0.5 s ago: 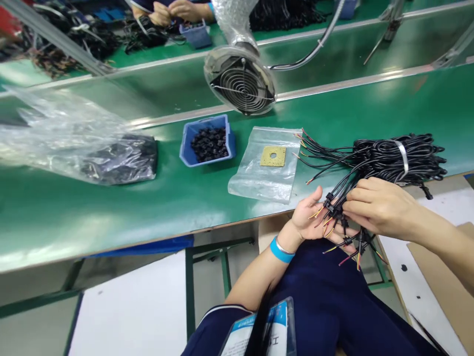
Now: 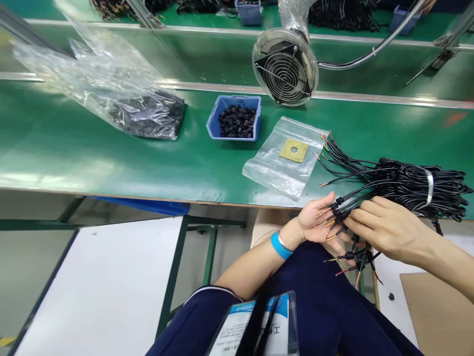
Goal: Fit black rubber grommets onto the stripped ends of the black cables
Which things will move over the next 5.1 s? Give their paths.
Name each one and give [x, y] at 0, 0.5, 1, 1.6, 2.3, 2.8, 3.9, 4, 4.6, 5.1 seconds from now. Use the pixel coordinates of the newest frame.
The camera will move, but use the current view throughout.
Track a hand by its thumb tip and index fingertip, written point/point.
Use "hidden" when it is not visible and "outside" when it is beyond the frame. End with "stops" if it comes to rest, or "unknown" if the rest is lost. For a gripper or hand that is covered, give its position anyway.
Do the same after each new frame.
right hand: [356, 225]/[350, 227] [353, 225]/[347, 226] [355, 228]/[345, 225] [361, 229]/[348, 229] [348, 214]/[344, 216] [347, 219]/[342, 218] [344, 201]/[343, 205] [345, 201]/[347, 207] [346, 204]/[345, 207] [347, 205]/[339, 202]

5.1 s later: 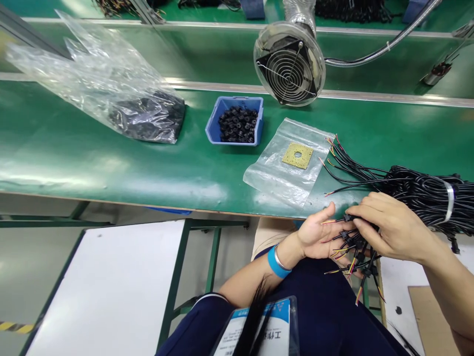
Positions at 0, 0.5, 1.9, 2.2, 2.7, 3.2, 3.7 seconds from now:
bundle of black cables: [421, 195] [420, 195] [419, 200] [422, 201] [425, 206] [421, 203] [419, 201]
left hand: [331, 204]/[368, 230] [344, 216]/[351, 222] [320, 206]/[344, 207] [332, 217]/[347, 210] [333, 218]/[347, 212] [318, 205]/[343, 208] [307, 192]/[341, 205]
right hand: [356, 220]/[347, 216] [353, 223]/[344, 215] [409, 246]/[411, 248] [379, 250]/[363, 234] [371, 254]/[355, 235] [353, 236]/[355, 240] [351, 236]/[354, 239]

